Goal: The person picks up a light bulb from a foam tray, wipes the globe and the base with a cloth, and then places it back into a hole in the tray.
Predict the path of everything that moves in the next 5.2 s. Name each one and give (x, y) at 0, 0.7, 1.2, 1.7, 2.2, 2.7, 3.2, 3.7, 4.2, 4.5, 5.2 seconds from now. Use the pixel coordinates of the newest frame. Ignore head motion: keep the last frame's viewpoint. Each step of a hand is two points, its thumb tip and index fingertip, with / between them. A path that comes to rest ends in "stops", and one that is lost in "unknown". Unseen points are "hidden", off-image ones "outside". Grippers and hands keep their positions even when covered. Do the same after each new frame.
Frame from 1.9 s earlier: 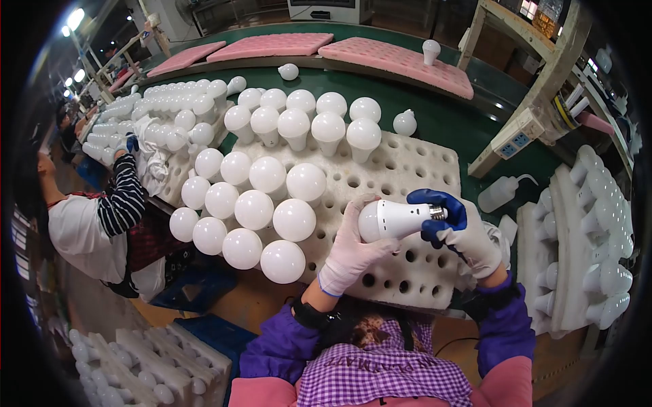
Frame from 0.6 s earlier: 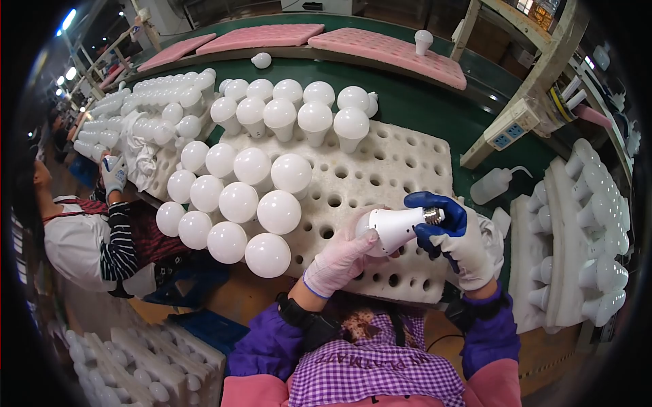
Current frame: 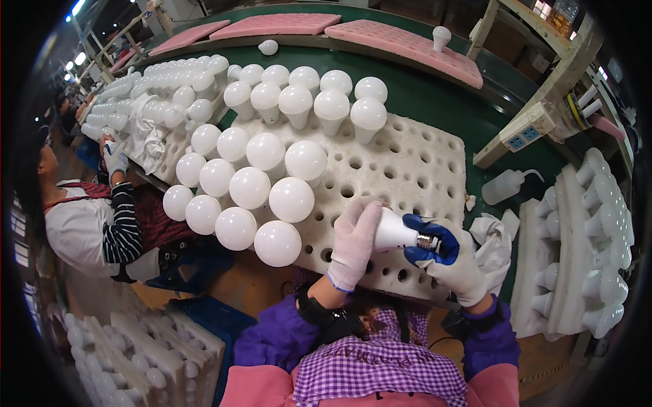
white LED light bulb: (393, 232) (401, 227) (340, 64) stops
white LED light bulb: (277, 243) (277, 243) (280, 244) (336, 240) (365, 240) (378, 239) (380, 232) (392, 238) (431, 255) (432, 257) (436, 260)
white wiping cloth: (495, 244) (495, 244) (495, 244) (495, 244) (495, 244) (495, 244) (495, 244) (483, 248) (492, 260) (457, 276) (456, 259)
left hand: (382, 207)/(383, 201) (397, 235)/(393, 203) (310, 255)/(297, 213) (349, 272)/(317, 216) (367, 259)/(353, 218) (362, 249)/(373, 222) (377, 252)/(369, 215) (387, 236)/(390, 226) (432, 237)/(433, 248) (460, 279)/(464, 264) (460, 272)/(458, 242)
right hand: (413, 253)/(415, 225) (433, 226)/(429, 201) (446, 132)/(442, 116) (381, 225)/(359, 222) (395, 252)/(388, 221) (401, 251)/(398, 211) (425, 211)/(403, 204) (475, 233)/(491, 207) (501, 283)/(511, 266) (470, 285)/(492, 262) (482, 260)/(485, 247)

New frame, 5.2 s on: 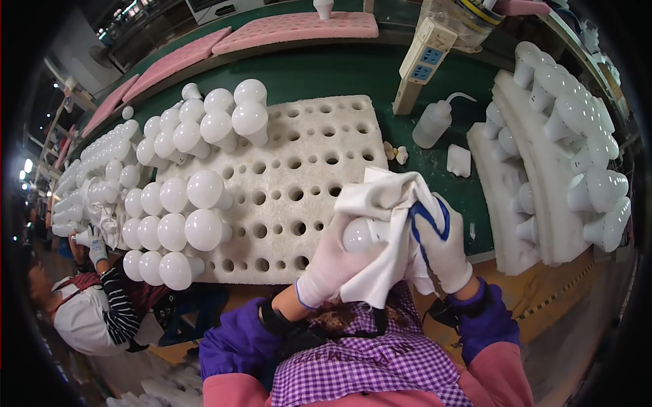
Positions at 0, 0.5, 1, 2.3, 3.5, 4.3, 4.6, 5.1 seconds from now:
white LED light bulb: (365, 236) (325, 228) (337, 241) (336, 248) (301, 97) (222, 107) stops
white LED light bulb: (205, 230) (205, 230) (205, 230) (205, 230) (194, 234) (243, 238) (252, 245) (265, 245)
white wiping cloth: (390, 226) (434, 218) (406, 241) (436, 195) stops
left hand: (385, 244)/(377, 210) (318, 239)/(321, 211) (352, 274)/(335, 216) (348, 262)/(330, 239) (235, 242)/(202, 209) (257, 261)/(224, 216) (236, 240)/(252, 225) (239, 224)/(278, 226)
right hand: (413, 220)/(414, 203) (457, 220)/(454, 196) (405, 241)/(402, 202) (380, 221)/(369, 208) (336, 83)/(330, 71) (263, 219)/(260, 212) (268, 231)/(267, 217) (279, 219)/(280, 211)

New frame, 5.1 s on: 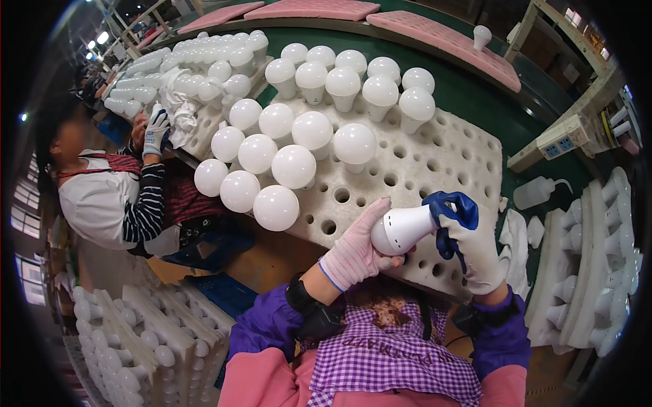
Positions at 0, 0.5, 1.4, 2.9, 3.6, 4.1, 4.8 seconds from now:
white LED light bulb: (403, 228) (413, 218) (420, 217) (334, 30) stops
white LED light bulb: (354, 143) (354, 143) (354, 143) (406, 203) (420, 220) (429, 216) (441, 209)
left hand: (378, 195)/(409, 215) (412, 230)/(398, 197) (413, 251)/(411, 203) (419, 231)/(391, 175) (383, 193)/(417, 206) (424, 255)/(409, 189) (430, 249)/(418, 189)
right hand: (434, 212)/(431, 205) (454, 194)/(438, 201) (442, 236)/(444, 198) (451, 196)/(433, 196) (444, 223)/(442, 196) (460, 214)/(452, 198) (485, 205)/(460, 191)

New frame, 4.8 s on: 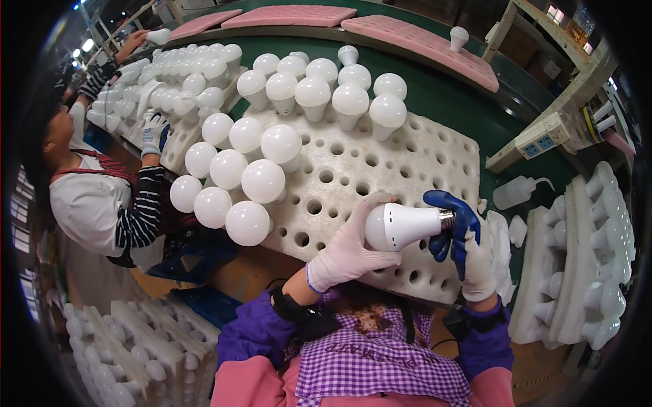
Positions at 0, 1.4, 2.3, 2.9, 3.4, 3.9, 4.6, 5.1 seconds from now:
white LED light bulb: (402, 226) (363, 46) stops
white LED light bulb: (387, 114) (399, 201) (396, 225) (389, 230) (397, 228) (402, 229) (405, 235) (412, 253)
left hand: (403, 259)/(390, 198) (408, 228)/(382, 169) (398, 257)/(384, 195) (360, 202)/(379, 206) (368, 209)/(390, 212) (365, 208)/(398, 217) (409, 229)/(403, 211) (386, 254)/(399, 226)
right hand: (457, 214)/(433, 199) (444, 188)/(426, 193) (430, 233)/(426, 211) (413, 242)/(420, 215) (465, 217)/(422, 206) (430, 223)/(421, 198) (392, 269)/(401, 222) (404, 285)/(398, 237)

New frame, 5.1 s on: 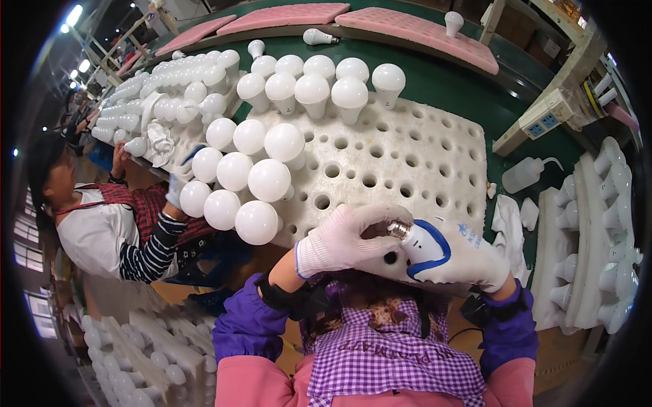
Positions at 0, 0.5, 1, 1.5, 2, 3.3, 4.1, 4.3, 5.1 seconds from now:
white LED light bulb: (421, 242) (409, 245) (413, 236) (415, 235) (417, 229) (429, 217) (416, 213) (417, 209) (425, 248)
left hand: (395, 245)/(407, 216) (391, 221)/(393, 224) (393, 236)/(396, 217) (397, 239)/(399, 213) (405, 238)/(410, 206) (396, 219)/(414, 201) (394, 214)/(397, 191) (397, 213)/(405, 194) (412, 228)/(424, 213)
right hand: (416, 275)/(407, 227) (415, 266)/(415, 221) (414, 260)/(416, 212) (410, 259)/(412, 210) (406, 254)/(415, 200) (429, 233)/(439, 183) (460, 207)/(448, 182) (437, 230)/(444, 176) (419, 272)/(409, 225)

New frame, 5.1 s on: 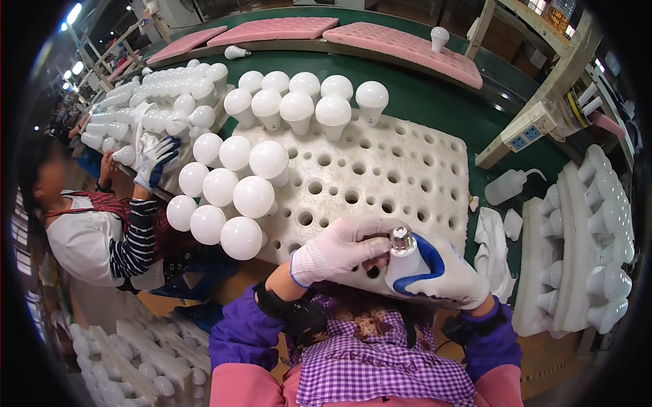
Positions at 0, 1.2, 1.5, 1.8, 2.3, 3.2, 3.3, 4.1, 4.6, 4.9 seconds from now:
white LED light bulb: (405, 261) (395, 275) (394, 273) (384, 275) (414, 274) (401, 194) (429, 143) (435, 89) stops
white LED light bulb: (372, 99) (372, 99) (372, 99) (372, 99) (372, 99) (372, 99) (372, 99) (390, 98) (420, 214) (414, 229)
left hand: (392, 243)/(404, 228) (371, 279)/(380, 256) (373, 274)/(375, 260) (355, 225)/(361, 232) (370, 232)/(405, 229) (381, 196)/(396, 201) (391, 187)/(392, 186) (385, 112)/(396, 84) (422, 245)/(409, 189) (414, 256)/(399, 207)
right hand: (400, 285)/(390, 240) (398, 303)/(386, 244) (397, 299)/(387, 243) (390, 300)/(386, 242) (402, 303)/(400, 244) (441, 177)/(431, 169) (460, 142)/(454, 134) (434, 174)/(430, 156) (460, 204)/(445, 196) (453, 220)/(441, 210)

